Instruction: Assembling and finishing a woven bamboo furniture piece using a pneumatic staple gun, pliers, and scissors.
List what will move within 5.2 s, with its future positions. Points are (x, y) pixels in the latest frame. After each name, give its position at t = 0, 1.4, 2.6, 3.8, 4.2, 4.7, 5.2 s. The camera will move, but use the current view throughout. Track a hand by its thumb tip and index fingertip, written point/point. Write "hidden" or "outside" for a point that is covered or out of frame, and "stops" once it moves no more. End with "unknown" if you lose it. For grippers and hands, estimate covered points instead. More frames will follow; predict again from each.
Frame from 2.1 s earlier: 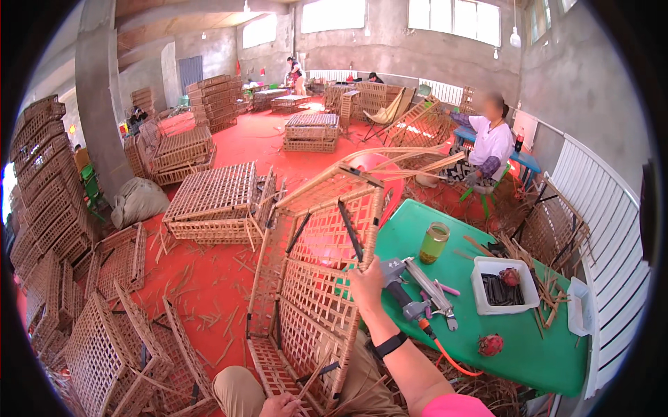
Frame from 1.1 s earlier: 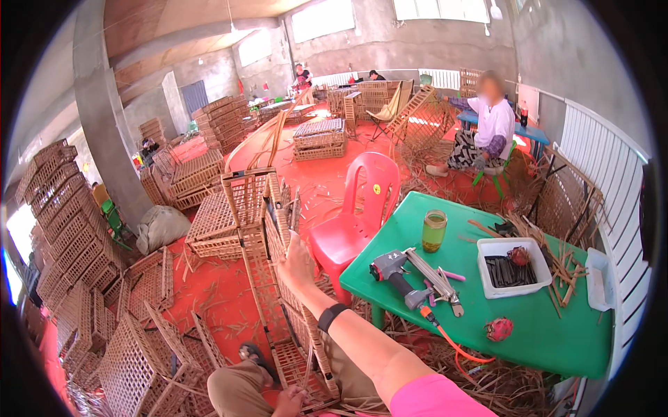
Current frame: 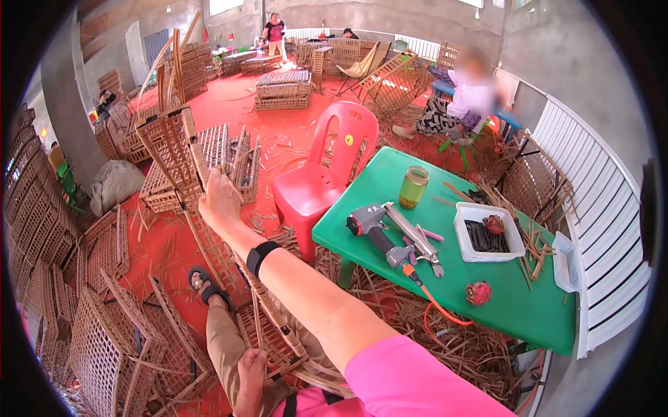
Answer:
woven bamboo basket frame: (219, 245) (241, 270) (246, 253) (258, 266) (266, 284) (254, 272) (256, 263)
gray pneumatic staple gun: (381, 235) (381, 235) (381, 235) (381, 235) (378, 220) (372, 220) (361, 220)
thin bamboo strip: (258, 325) (276, 333) (269, 329) (269, 338) (256, 336) stops
left hand: (264, 354)/(267, 357) (275, 363)/(278, 368) (272, 363)/(275, 367) (269, 365)/(272, 370) (265, 358)/(269, 362) stops
right hand: (207, 195)/(213, 177) (244, 198)/(254, 192) (249, 201)/(255, 187) (389, 261)/(394, 246) (384, 238)/(392, 213) (381, 240)/(386, 215) (357, 233)/(365, 216)

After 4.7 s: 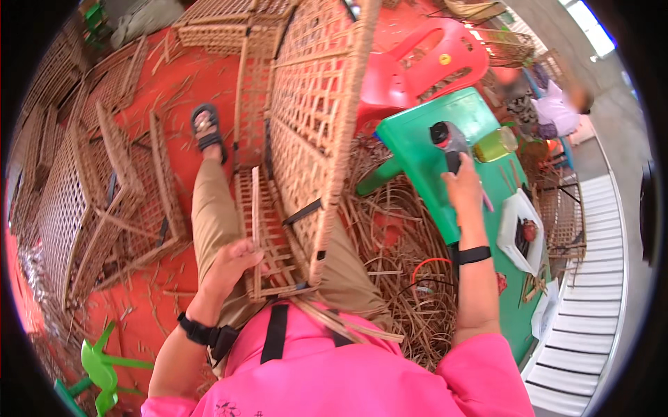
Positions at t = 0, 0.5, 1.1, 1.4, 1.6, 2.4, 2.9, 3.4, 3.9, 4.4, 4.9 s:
woven bamboo basket frame: (297, 136) (302, 126) (300, 99) (296, 94) (300, 96) (306, 117) (297, 118) (305, 115) (285, 115) (299, 100) (286, 101)
gray pneumatic staple gun: (453, 149) (441, 142) stops
pink-handled shears: (487, 197) (487, 197) (486, 187) (488, 194) (493, 195) (545, 202) (321, 239) (297, 227) (288, 238) (283, 257) (281, 248)
thin bamboo strip: (256, 214) (258, 212) (257, 212) (258, 210) (260, 210) (274, 209) (277, 217) hidden hidden hidden hidden
left hand: (261, 253)/(261, 257) (260, 252)/(259, 255) (259, 253)/(259, 257) (260, 253)/(257, 255) (260, 253)/(258, 255) (271, 249)/(272, 252) (277, 246)/(276, 249) (282, 250)/(278, 249) (281, 266)/(278, 261) (294, 275)/(291, 266) (298, 263)/(295, 256)
right hand: (447, 174)/(464, 153) (424, 151)/(442, 140) (468, 189)/(479, 194) (467, 189)/(475, 189) (470, 189)/(481, 189) (524, 207)/(528, 198) (339, 257)/(340, 253) (302, 257)/(295, 228) (294, 275)/(283, 241) (305, 283)/(294, 250) (310, 267)/(304, 234)

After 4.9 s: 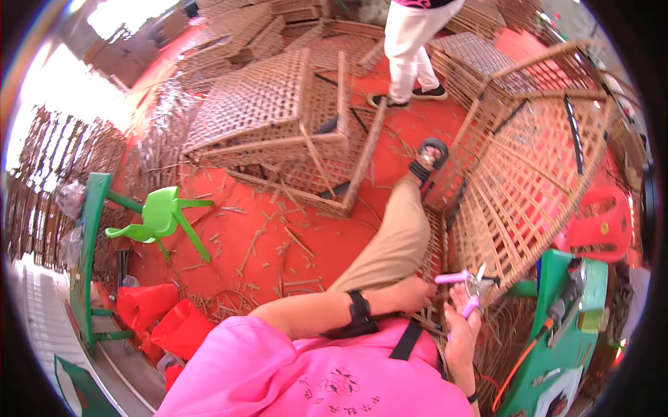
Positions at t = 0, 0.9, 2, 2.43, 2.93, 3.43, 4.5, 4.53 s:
woven bamboo basket frame: (506, 188) (503, 198) (491, 229) stops
pink-handled shears: (471, 284) (485, 284) (481, 296) (439, 316) (431, 331) (425, 330) (458, 325) (472, 325)
thin bamboo strip: hidden hidden (467, 275) (450, 289) (449, 257) (456, 279) hidden hidden
left hand: (427, 303)/(427, 296) (430, 287)/(428, 288) (481, 285)/(480, 277) (418, 296)/(413, 290) (424, 287)/(412, 288) (420, 291)/(416, 285) (410, 240)/(410, 240) (403, 258)/(402, 258)
right hand: (450, 312)/(461, 287) (461, 312)/(472, 283) (459, 323)/(453, 288) (450, 319)/(431, 326) (431, 327)/(427, 347) (422, 329)/(425, 346) (441, 345)/(463, 316) (449, 346)/(478, 311)

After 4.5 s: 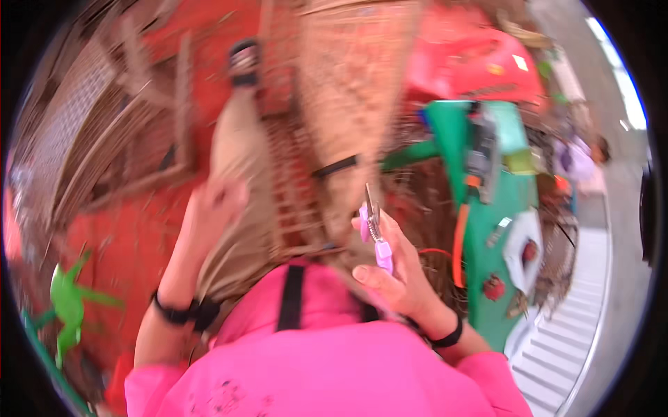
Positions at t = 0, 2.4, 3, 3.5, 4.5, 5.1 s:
woven bamboo basket frame: (344, 104) (344, 104) (335, 98) (335, 99) (337, 96) (329, 118)
pink-handled shears: (374, 227) (498, 191) stops
slim metal pliers: (498, 231) (348, 232) (324, 231) (321, 251) (320, 235) (301, 239)
left hand: (244, 194)/(246, 193) (279, 261)/(284, 246) (282, 265)/(288, 247) (284, 261)/(288, 246) (283, 232)/(284, 240) (272, 241)/(261, 242)
right hand: (355, 274)/(370, 211) (372, 261)/(355, 228) (349, 232)/(331, 226) (340, 279)/(329, 254) (334, 242)/(328, 239) (329, 239)/(320, 237)

